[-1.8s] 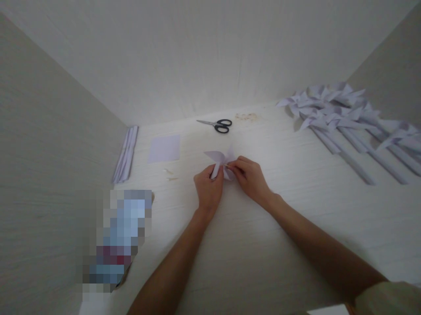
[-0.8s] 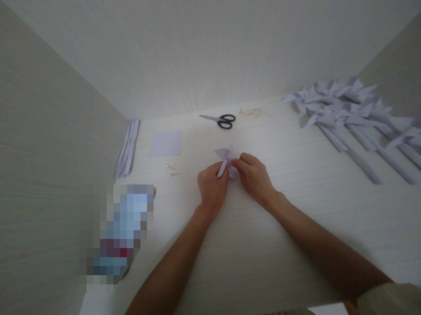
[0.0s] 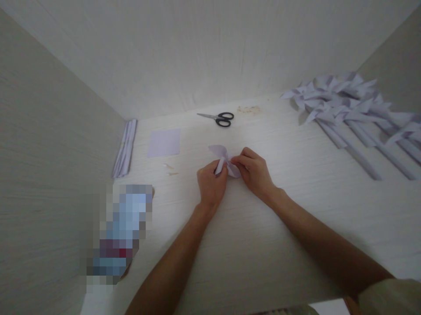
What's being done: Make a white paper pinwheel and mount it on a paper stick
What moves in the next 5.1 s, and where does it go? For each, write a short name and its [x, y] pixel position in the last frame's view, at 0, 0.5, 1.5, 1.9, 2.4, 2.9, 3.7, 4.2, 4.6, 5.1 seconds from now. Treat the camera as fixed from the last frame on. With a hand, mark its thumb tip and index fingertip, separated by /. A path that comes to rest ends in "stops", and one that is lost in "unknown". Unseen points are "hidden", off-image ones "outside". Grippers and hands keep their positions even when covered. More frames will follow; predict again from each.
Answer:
right hand: [234, 161]/[229, 166] [234, 162]/[229, 167] [235, 163]/[229, 168] [235, 163]/[231, 167] [234, 163]/[230, 167] [234, 164]/[230, 167] [240, 158]/[234, 160] stops

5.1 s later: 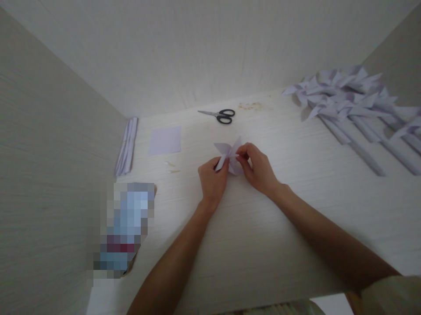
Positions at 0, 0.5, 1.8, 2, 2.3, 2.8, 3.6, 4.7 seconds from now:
right hand: [238, 157]/[236, 157] [238, 154]/[237, 154] [240, 153]/[245, 150] [237, 155]/[244, 153] [237, 156]/[243, 153] [237, 155]/[243, 154] [238, 155]/[242, 152] [238, 157]/[239, 156]

